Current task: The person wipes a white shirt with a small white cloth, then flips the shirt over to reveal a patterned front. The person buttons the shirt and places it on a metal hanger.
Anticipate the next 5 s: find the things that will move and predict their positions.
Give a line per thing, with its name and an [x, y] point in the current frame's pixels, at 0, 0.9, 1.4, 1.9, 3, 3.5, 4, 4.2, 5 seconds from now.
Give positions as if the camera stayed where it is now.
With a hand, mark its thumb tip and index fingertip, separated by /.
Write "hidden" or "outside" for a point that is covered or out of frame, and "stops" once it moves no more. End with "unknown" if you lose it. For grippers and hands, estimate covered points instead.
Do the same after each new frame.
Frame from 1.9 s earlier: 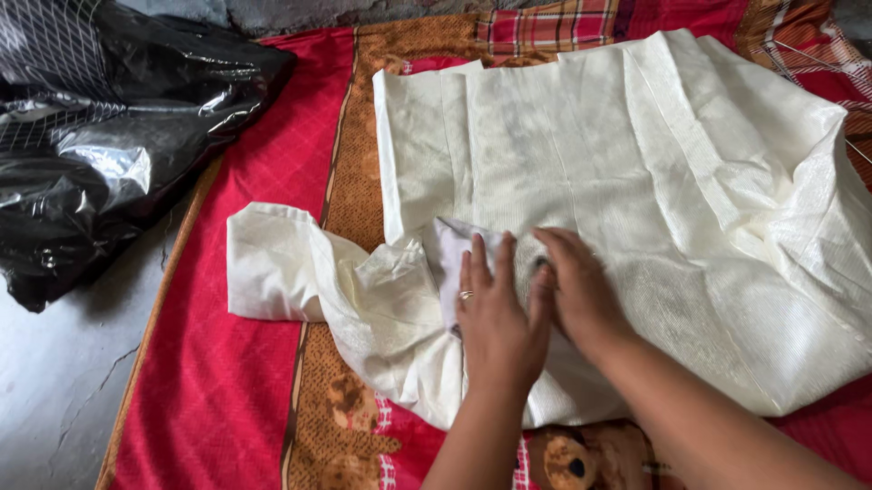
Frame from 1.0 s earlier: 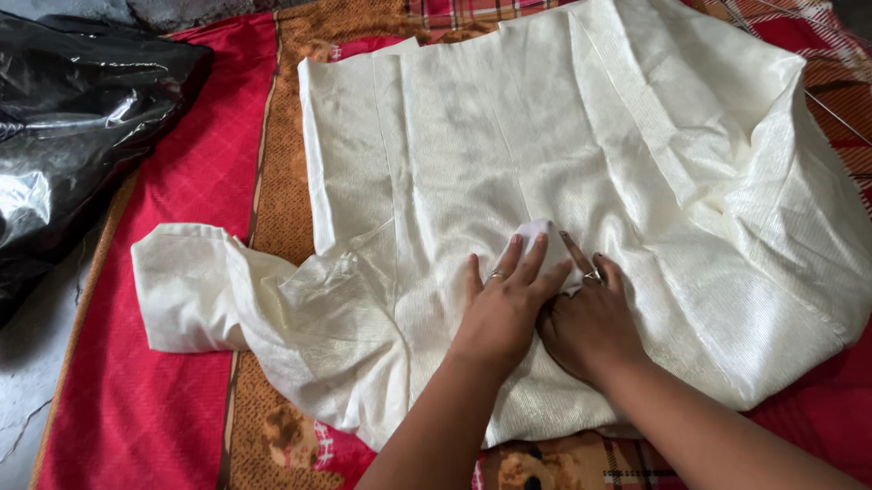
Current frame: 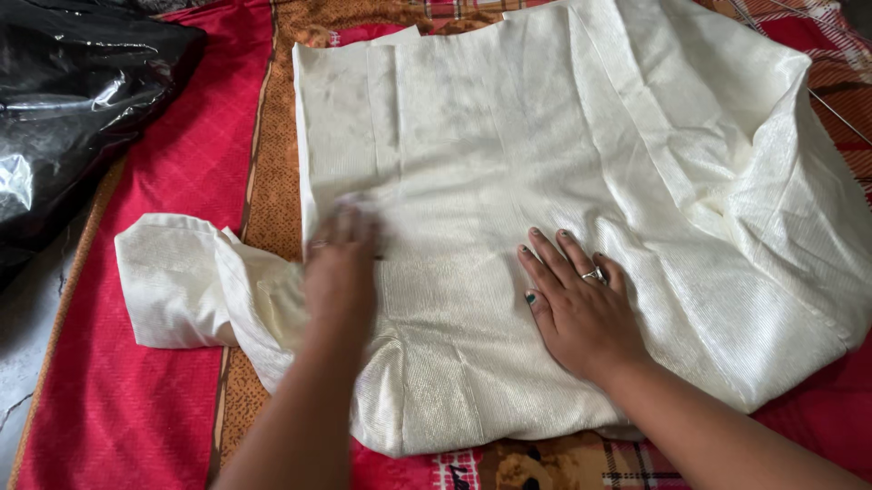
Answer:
small white cloth: [354, 211] [395, 274] [434, 277] [492, 286] [523, 336] [573, 275] [688, 235] [654, 237] [668, 236]
left hand: [360, 252]/[370, 221] [388, 301]/[392, 269] [450, 306]/[433, 292] [491, 285]/[477, 265] [452, 309]/[419, 286] [488, 303]/[465, 246] [522, 359]/[475, 238] [534, 353]/[473, 236] [539, 352]/[471, 231]
right hand: [535, 295]/[523, 248] [547, 298]/[533, 249] [544, 297]/[532, 252] [489, 295]/[492, 234] [548, 384]/[540, 336] [586, 311]/[583, 281] [692, 289]/[666, 244] [660, 278]/[639, 228] [676, 286]/[655, 218]

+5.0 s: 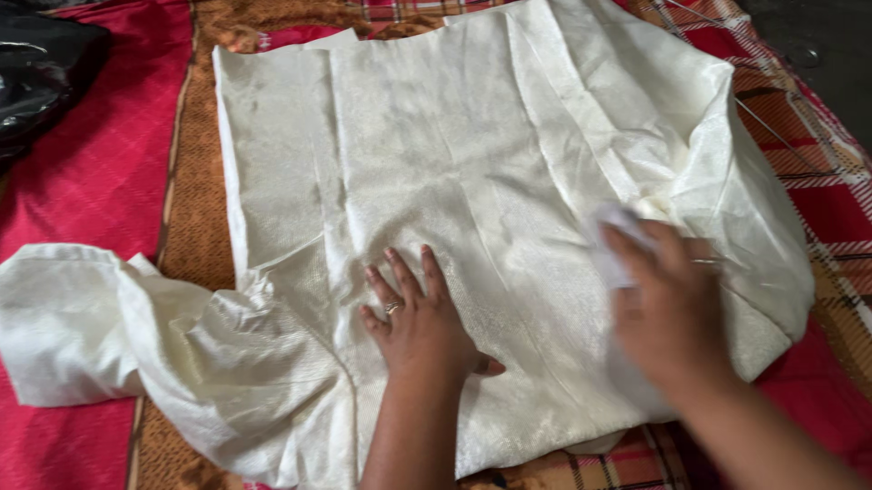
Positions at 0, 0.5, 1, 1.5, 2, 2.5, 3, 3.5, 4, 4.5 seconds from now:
small white cloth: [616, 245] [612, 200] [428, 235] [593, 183] [620, 242] [494, 288] [718, 241] [588, 231] [416, 231] [612, 168]
left hand: [494, 373]/[418, 245] [506, 371]/[417, 245] [501, 343]/[416, 244] [494, 347]/[412, 246] [497, 348]/[412, 241] [490, 344]/[417, 239] [513, 355]/[432, 243] [510, 352]/[426, 243] [486, 326]/[404, 239] [486, 322]/[396, 241]
right hand: [626, 296]/[603, 228] [574, 249]/[572, 205] [459, 257]/[422, 225] [614, 212]/[586, 172] [619, 270]/[610, 245] [503, 344]/[479, 293] [706, 277]/[701, 234] [594, 275]/[576, 235] [455, 263]/[424, 225] [619, 220]/[600, 160]

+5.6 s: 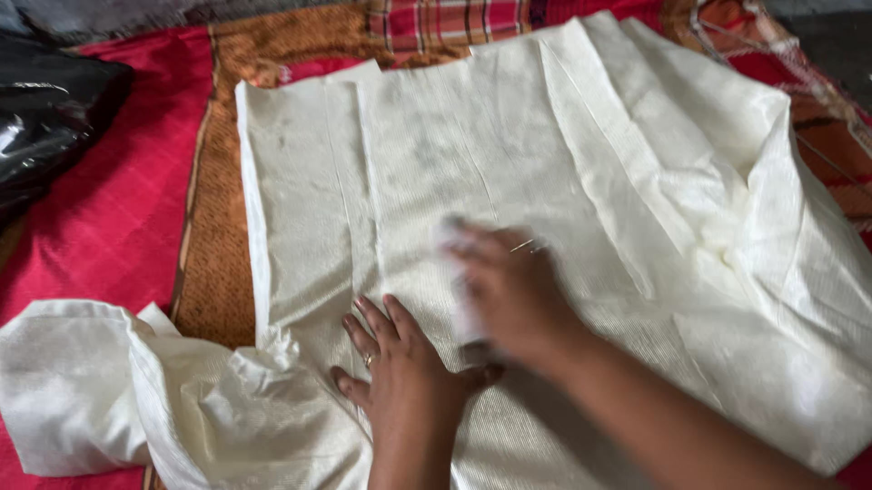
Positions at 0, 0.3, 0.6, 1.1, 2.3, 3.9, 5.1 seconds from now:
small white cloth: [461, 272] [566, 250] [619, 213] [501, 188] [503, 277] [399, 244] [628, 193]
left hand: [486, 367]/[379, 300] [496, 375]/[375, 300] [487, 352]/[381, 299] [446, 336]/[387, 288] [444, 344]/[383, 291] [450, 341]/[393, 289] [456, 340]/[392, 292]
right hand: [470, 289]/[450, 260] [582, 290]/[550, 251] [636, 250]/[606, 205] [514, 223]/[491, 188] [555, 303]/[512, 248] [436, 243]/[410, 236] [642, 242]/[614, 198]

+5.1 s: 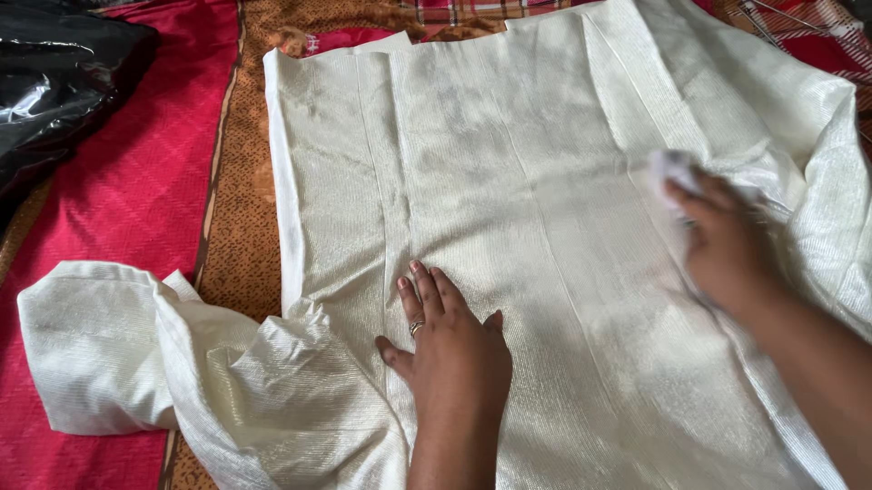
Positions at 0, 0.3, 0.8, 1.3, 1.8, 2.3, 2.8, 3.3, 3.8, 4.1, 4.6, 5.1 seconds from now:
small white cloth: [674, 177] [547, 270] [677, 241] [673, 237] [678, 236] [673, 233] [672, 231] [674, 230] [587, 268] [645, 281] [590, 327] [779, 305]
left hand: [491, 320]/[427, 269] [497, 318]/[431, 269] [492, 316]/[430, 269] [510, 314]/[440, 273] [535, 316]/[466, 266] [541, 320]/[466, 266] [566, 326]/[496, 265] [566, 332]/[497, 266] [550, 353]/[492, 271] [566, 359]/[493, 265] stops
right hand: [686, 229]/[659, 182] [581, 285]/[548, 248] [702, 282]/[678, 242] [691, 281]/[672, 241] [696, 278]/[677, 238] [694, 276]/[674, 239] [692, 277]/[675, 237] [694, 276]/[676, 238] [611, 301]/[587, 261] [681, 343]/[635, 287] [613, 384]/[591, 341] [782, 350]/[757, 300]

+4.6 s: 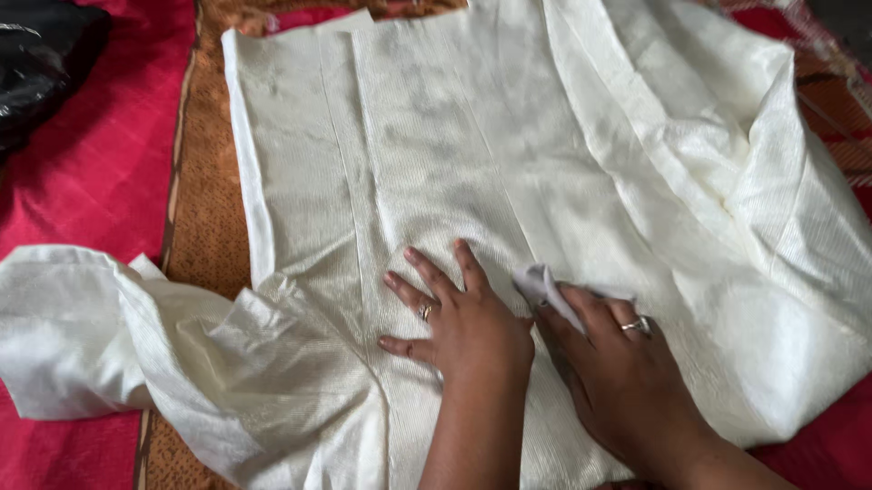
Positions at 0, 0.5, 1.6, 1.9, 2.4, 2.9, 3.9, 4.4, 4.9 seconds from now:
small white cloth: [548, 290] [720, 256] [487, 197] [670, 172] [573, 220] [475, 214] [579, 207] [718, 195] outside
left hand: [531, 320]/[454, 236] [527, 319]/[452, 232] [511, 325]/[440, 241] [521, 333]/[441, 241] [518, 332]/[437, 240] [501, 325]/[421, 233] [519, 326]/[420, 238] [518, 328]/[430, 236] [597, 353]/[558, 276]
right hand: [571, 342]/[548, 303] [722, 300]/[699, 255] [519, 240]/[480, 206] [660, 179]/[633, 141] [584, 273]/[563, 230] [497, 250]/[462, 223] [594, 262]/[567, 220] [740, 253]/[712, 191] outside/[828, 289]

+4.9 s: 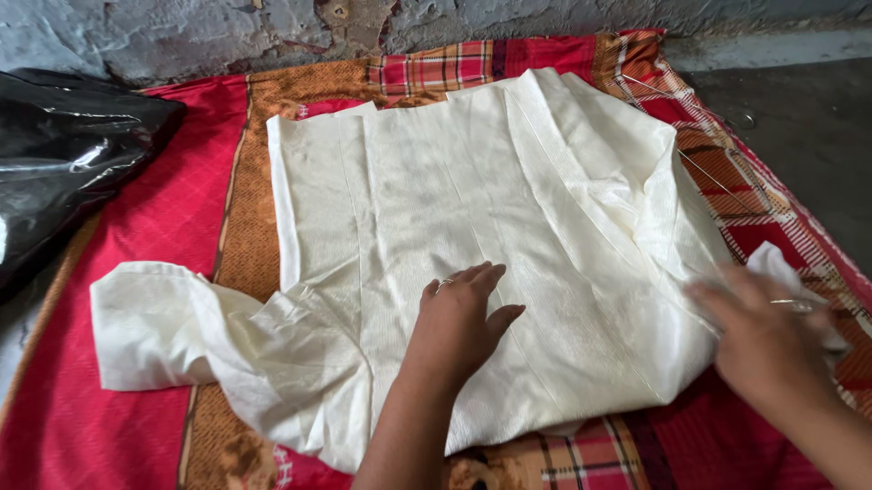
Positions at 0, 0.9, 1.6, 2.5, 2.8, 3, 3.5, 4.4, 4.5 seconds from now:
white shirt with patterned front: [480, 265] [480, 186] outside [538, 190] [494, 208] [483, 248] [476, 296] [464, 294] [465, 286]
small white cloth: [783, 279] [786, 314] [786, 314] [786, 314] [786, 314] [786, 314] [786, 314] [786, 314] hidden
left hand: [517, 315]/[497, 271] [362, 295]/[365, 277] unknown
right hand: [736, 342]/[694, 290] [808, 101]/[768, 66] unknown

